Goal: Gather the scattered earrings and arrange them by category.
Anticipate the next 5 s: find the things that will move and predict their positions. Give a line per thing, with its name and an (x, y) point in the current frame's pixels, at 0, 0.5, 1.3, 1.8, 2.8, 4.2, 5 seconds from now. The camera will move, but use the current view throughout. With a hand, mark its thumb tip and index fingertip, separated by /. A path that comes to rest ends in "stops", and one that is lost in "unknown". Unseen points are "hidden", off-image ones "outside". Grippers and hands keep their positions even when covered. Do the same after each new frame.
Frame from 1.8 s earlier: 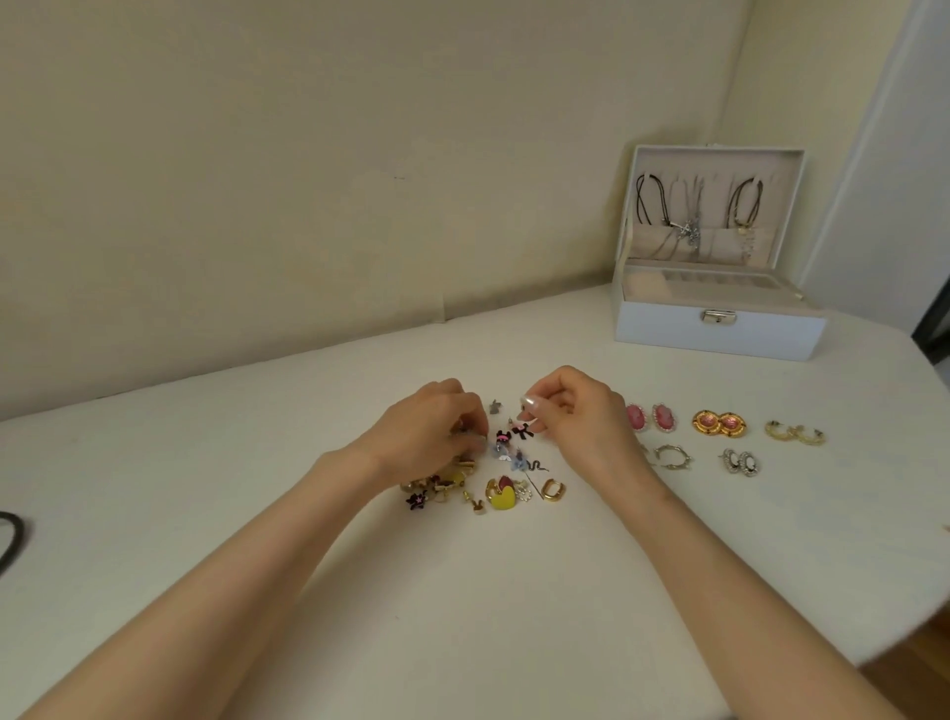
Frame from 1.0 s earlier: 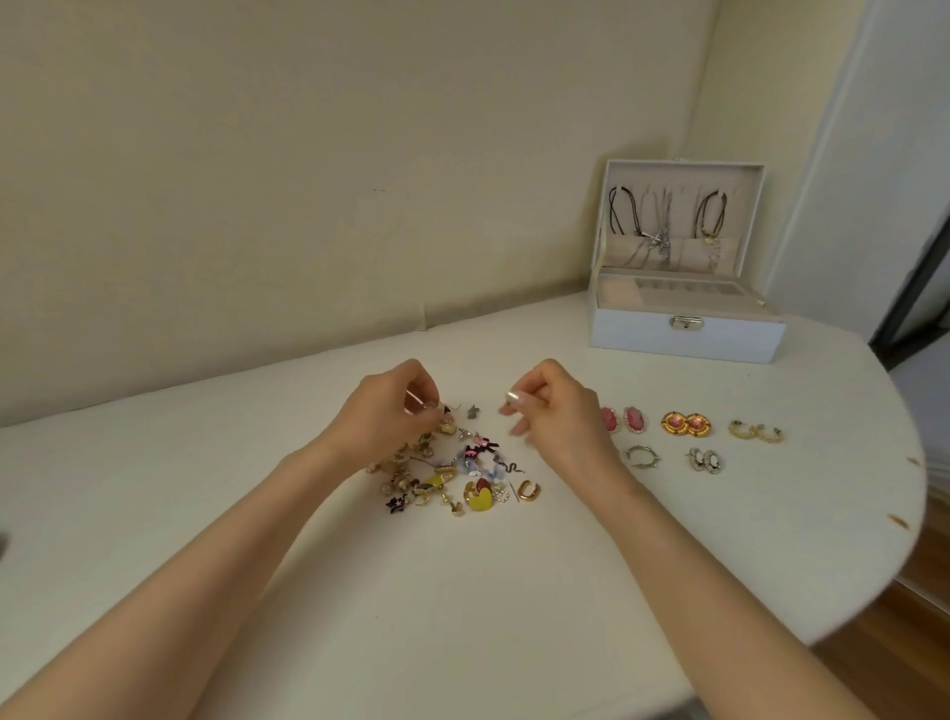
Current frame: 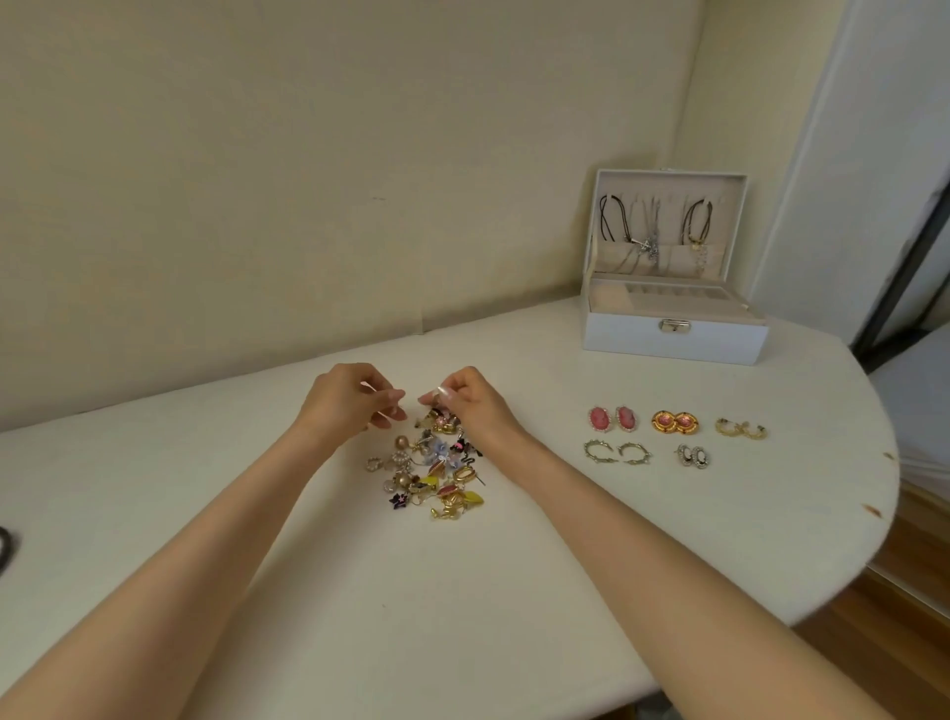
gold hoop earring with pearl: (398, 396) (398, 393) (474, 397) (601, 449) hidden (749, 460) (749, 460)
gold hoop earring with pearl: hidden hidden (496, 416) (640, 455) (775, 457) stops
left hand: (402, 389)/(394, 399) (402, 386)/(393, 390) (480, 389)/(478, 396) (600, 461)/(595, 448) (745, 440)/(743, 437) (377, 425)/(383, 424) (374, 453)/(382, 453)
right hand: (442, 390)/(438, 393) (471, 390)/(467, 393) (500, 423)/(492, 406) (647, 450)/(649, 438) (775, 469)/(766, 446) (473, 452)/(463, 447) (445, 453)/(436, 449)

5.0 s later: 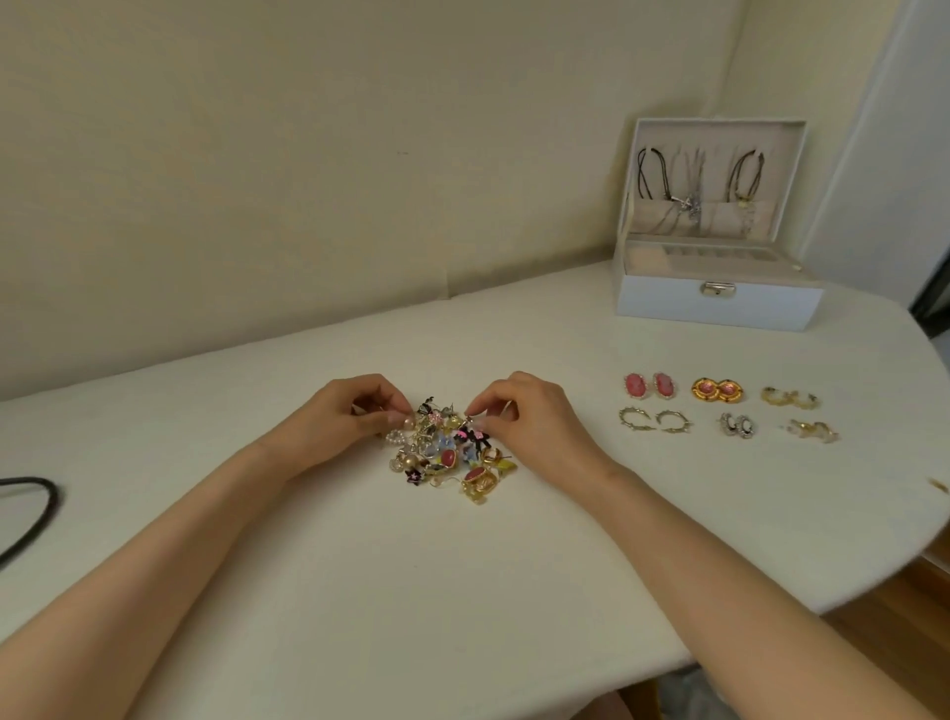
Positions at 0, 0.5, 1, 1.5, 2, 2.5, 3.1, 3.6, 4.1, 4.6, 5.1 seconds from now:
yellow heart earring: (506, 465) (506, 465) (502, 470) hidden hidden hidden (498, 413) (500, 407) (502, 401) (552, 425) (681, 449)
yellow heart earring: hidden hidden hidden hidden (433, 451) (434, 426) (436, 393) (441, 410) (449, 418) (535, 436) (625, 455)
silver drop earring: hidden hidden hidden hidden hidden hidden (453, 404) (477, 398) (495, 417) stops
left hand: (402, 416)/(410, 417) (445, 414)/(435, 413) (449, 456)/(459, 447) (441, 431)/(439, 422) (431, 405)/(423, 391) (455, 439)/(447, 438) (438, 382)/(444, 383) (445, 396)/(447, 398) (432, 404)/(453, 396) (535, 424)/(502, 408) (621, 441)/(627, 442)
right hand: (474, 417)/(464, 414) (484, 455)/(486, 448) (493, 483)/(489, 464) (491, 446)/(480, 442) (485, 436)/(485, 430) (494, 421)/(478, 422) (498, 403)/(489, 401) (487, 380)/(494, 387) (491, 392)/(489, 370) (546, 421)/(553, 411) (679, 440)/(674, 438)

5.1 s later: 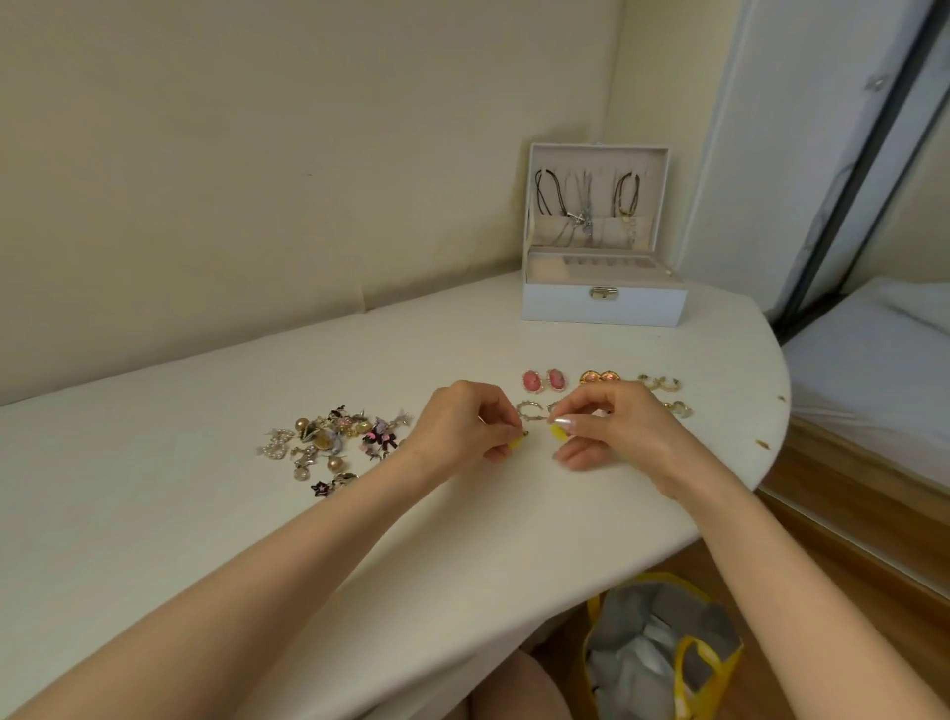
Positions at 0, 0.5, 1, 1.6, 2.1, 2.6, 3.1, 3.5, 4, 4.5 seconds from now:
yellow heart earring: (560, 432) (579, 442) (573, 441) stops
yellow heart earring: (515, 442) (545, 443) (548, 444) (550, 445) (549, 444) (540, 445) stops
dark purple flower earring: (321, 488) (321, 488) (321, 488) (321, 488) (321, 488) (321, 488) (321, 488) (321, 488) (322, 489) (320, 517)
left hand: (512, 431)/(516, 431) (539, 438)/(541, 435) (536, 449)/(533, 446) (565, 453)/(539, 435) (549, 440)/(532, 433) (443, 411)/(446, 415) (350, 437)/(350, 440) (319, 451)/(328, 446) (314, 466)/(312, 419) (304, 468)/(301, 455)
right hand: (559, 425)/(552, 423) (578, 454)/(574, 432) (568, 444)/(567, 433) (567, 444)/(565, 433) (561, 440)/(560, 432) (554, 433)/(563, 435) (564, 408)/(566, 411) (458, 439)/(456, 444) (358, 477)/(347, 463) (389, 428)/(382, 412)

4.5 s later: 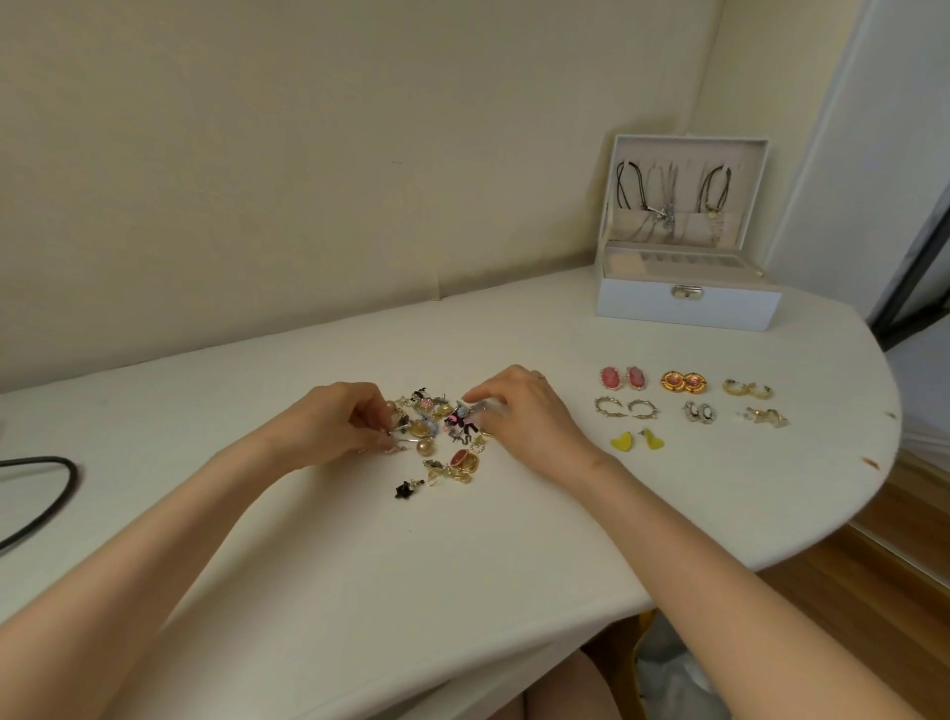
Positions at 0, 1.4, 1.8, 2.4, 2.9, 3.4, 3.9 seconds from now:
small silver stud earring: hidden (439, 400) (439, 400) (439, 394) (456, 380) (475, 405) (475, 405)
left hand: (391, 443)/(388, 431) (363, 440)/(350, 434) (389, 425)/(383, 428) (375, 410)/(376, 407) (386, 413)/(382, 411) (387, 413)/(388, 412) (392, 420)/(417, 424)
right hand: (470, 412)/(463, 397) (478, 413)/(465, 412) (484, 417)/(468, 416) (433, 392)/(440, 392) (456, 373)/(456, 375) (467, 391)/(465, 384) (487, 403)/(478, 401)

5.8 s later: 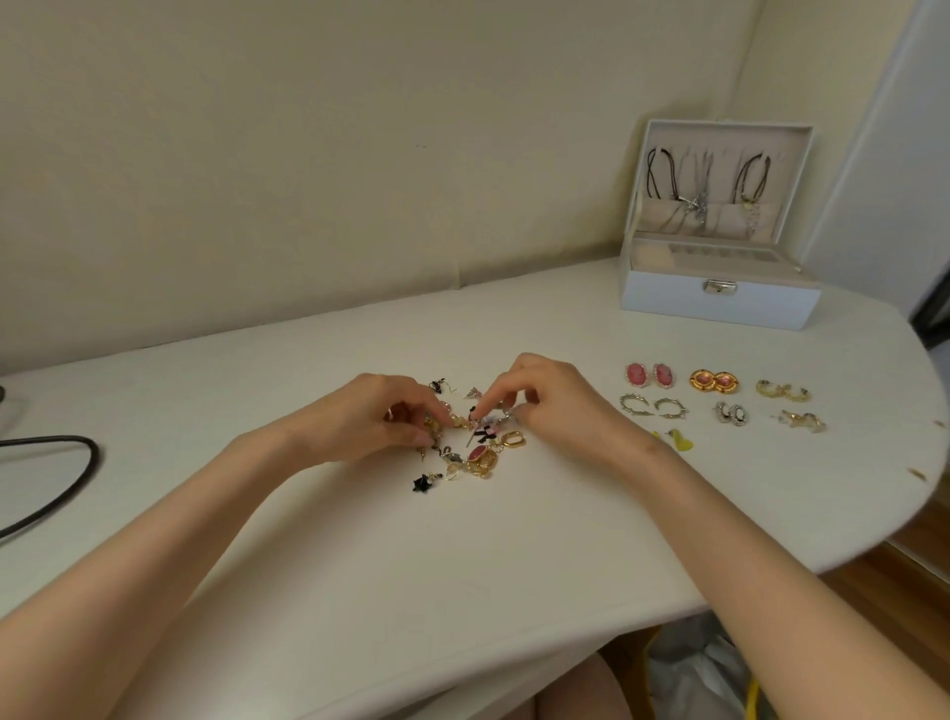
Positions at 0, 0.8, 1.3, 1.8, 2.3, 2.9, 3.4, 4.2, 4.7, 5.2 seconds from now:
pink star earring: hidden hidden hidden hidden (387, 383) (383, 377) (387, 376) hidden hidden (736, 447)
pink star earring: (473, 393) (473, 393) (473, 393) (473, 393) (473, 393) (473, 393) (473, 393) (498, 383) (671, 419) (758, 453)
pale blue bird earrings: (438, 419) (438, 419) (438, 419) (425, 418) (473, 391) (497, 391) (503, 399) (510, 406) stops
left hand: (432, 439)/(451, 429) (410, 412)/(420, 412) (399, 383)/(385, 380) (381, 368)/(383, 368) (380, 378)/(383, 379) (378, 388)/(389, 379) (391, 390)/(396, 380) (457, 399)/(459, 400) (640, 449)/(646, 439) (725, 444)/(734, 436)
right hand: (520, 411)/(470, 409) (512, 406)/(506, 399) (477, 395)/(424, 392) (427, 412)/(433, 412) (485, 389)/(484, 392) (500, 383)/(503, 386) (516, 388)/(510, 390) (494, 385)/(491, 379) (662, 431)/(654, 408) (750, 460)/(752, 443)

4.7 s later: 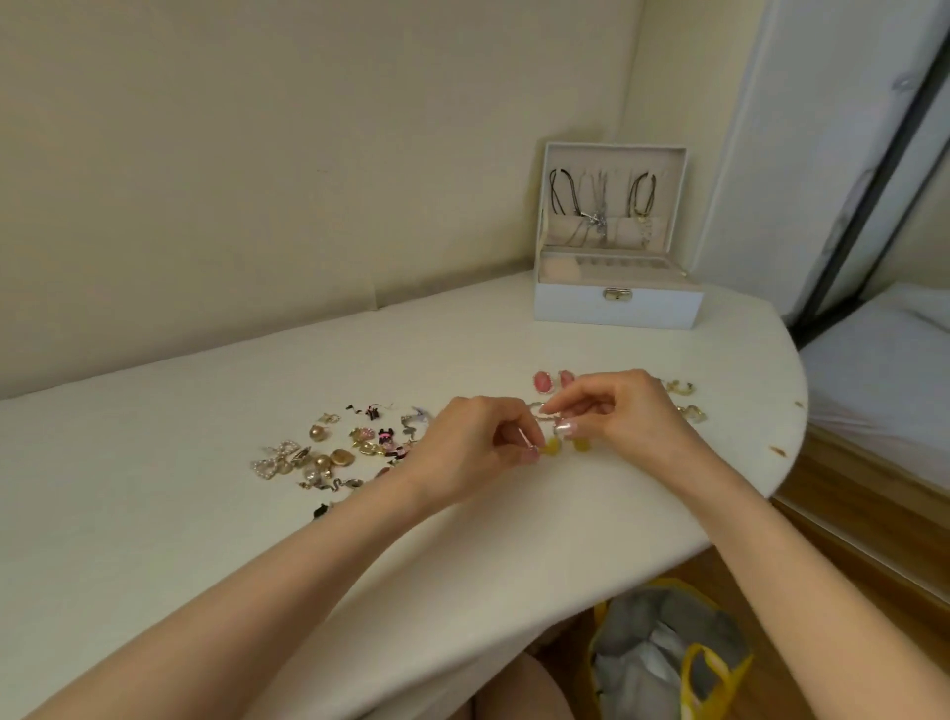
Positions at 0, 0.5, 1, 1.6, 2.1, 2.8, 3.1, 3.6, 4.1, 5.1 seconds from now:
pink star earring: (561, 423) (643, 447) (637, 445) stops
small gold earring: (328, 419) (328, 419) (328, 419) (329, 419) (330, 420) (319, 401) (321, 399) (298, 385) (292, 389) (310, 391)
left hand: (536, 455)/(541, 445) (619, 442)/(627, 433) (621, 438)/(616, 416) (391, 398)/(391, 394) (312, 410)/(321, 409) (321, 385)/(315, 386) (320, 382)/(317, 384) (303, 382)/(293, 383) (296, 371)/(296, 379) (316, 402)/(316, 392)
right hand: (558, 435)/(545, 415) (639, 454)/(638, 439) (630, 440)/(629, 422) (460, 425)/(458, 425) (398, 409)/(384, 410) (386, 410)/(371, 410) (378, 415)/(348, 419) (292, 445)/(293, 446) (300, 452)/(279, 457) (344, 497)/(337, 484)

